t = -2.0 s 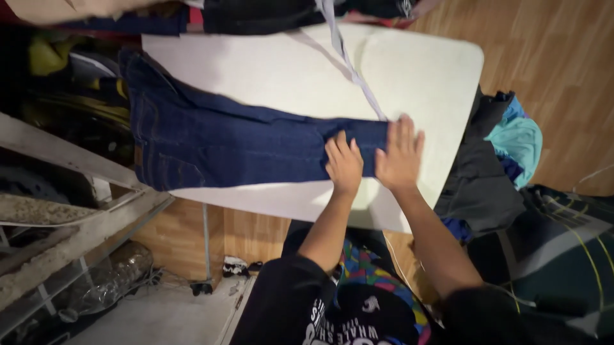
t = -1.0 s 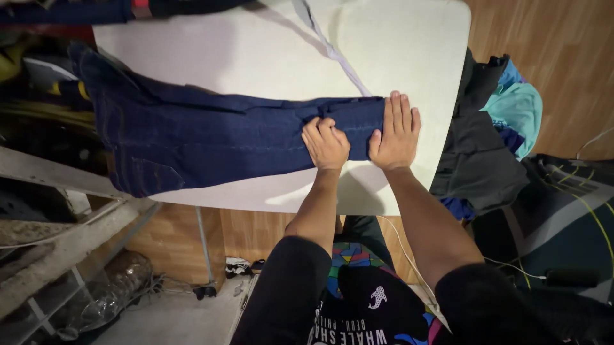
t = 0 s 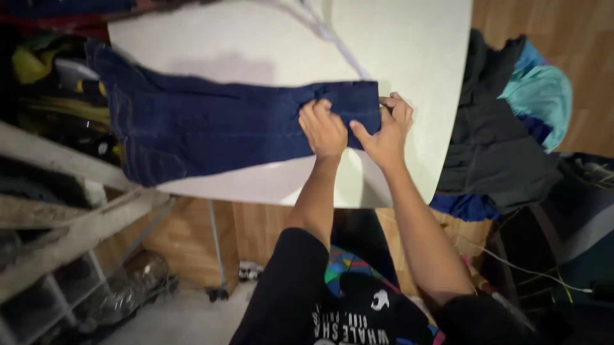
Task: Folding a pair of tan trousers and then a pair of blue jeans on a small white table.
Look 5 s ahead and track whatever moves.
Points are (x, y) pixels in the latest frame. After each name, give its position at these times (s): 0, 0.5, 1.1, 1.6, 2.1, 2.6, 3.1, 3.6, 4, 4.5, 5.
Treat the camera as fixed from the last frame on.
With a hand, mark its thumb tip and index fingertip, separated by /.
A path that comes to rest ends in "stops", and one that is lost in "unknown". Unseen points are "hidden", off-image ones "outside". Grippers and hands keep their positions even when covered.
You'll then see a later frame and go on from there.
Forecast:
blue jeans: (232, 125) (233, 126) (242, 122) (242, 137) (239, 126) (242, 119) (250, 123) (255, 115) (250, 122) (248, 118) (249, 114)
left hand: (330, 110)/(327, 101) (344, 122)/(346, 112) (314, 117)/(307, 104) (314, 118)/(309, 93) (313, 115)/(310, 88) (314, 114)/(303, 90) (326, 118)/(327, 105) (296, 128)/(301, 116) (294, 130)/(279, 114) (286, 128)/(272, 111) (283, 128)/(271, 110)
right hand: (351, 125)/(373, 110) (356, 142)/(371, 149) (309, 159)/(318, 135) (318, 126)/(325, 96) (342, 131)/(372, 117) (357, 139)/(377, 135) (335, 145)/(350, 152) (282, 176)/(287, 157) (288, 147)/(296, 123) (303, 135)/(325, 115) (314, 134)/(337, 124)

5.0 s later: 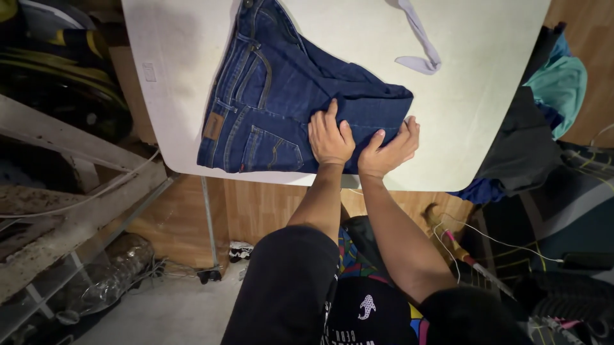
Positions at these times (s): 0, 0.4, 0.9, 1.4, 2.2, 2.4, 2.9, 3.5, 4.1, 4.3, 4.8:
blue jeans: (297, 101) (307, 108) (333, 128) (361, 118) (354, 116) (349, 112) (353, 105) (352, 113) (376, 115) (357, 107) (338, 102)
left hand: (346, 119)/(334, 99) (347, 123)/(336, 102) (362, 129)/(358, 113) (368, 120)/(377, 113) (356, 99)/(348, 80) (346, 96)/(338, 80) (344, 92)/(342, 82) (350, 100)/(347, 92) (349, 100)/(353, 93) (314, 102)/(321, 95) (326, 117)/(300, 82)
right hand: (383, 128)/(405, 118) (374, 141)/(402, 131) (386, 155)/(413, 161) (373, 163)/(397, 154) (359, 147)/(380, 116) (349, 118)/(364, 92) (373, 132)/(403, 104) (367, 142)/(400, 136) (365, 142)/(402, 136) (324, 126)/(352, 116) (331, 141)/(337, 130)

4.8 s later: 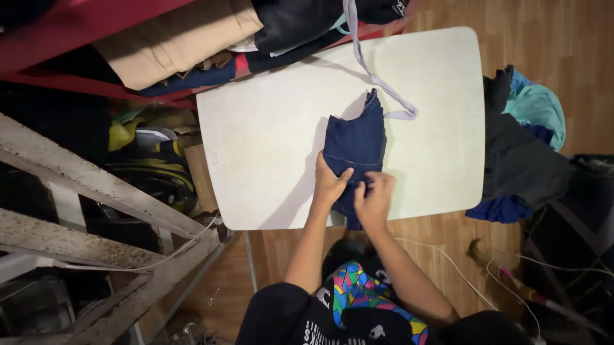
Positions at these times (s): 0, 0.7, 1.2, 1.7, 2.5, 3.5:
blue jeans: (355, 155) (369, 160) (404, 168) (407, 173) (394, 165) (387, 154)
left hand: (349, 168)/(324, 148) (363, 170)/(345, 158) (417, 181)/(410, 169) (407, 200)/(377, 180) (374, 185)/(357, 175) (359, 168)/(339, 155)
right hand: (357, 184)/(360, 174) (363, 210)/(381, 181) (418, 220)/(438, 188) (425, 188)/(450, 167) (401, 181)/(433, 150) (372, 167)/(377, 143)

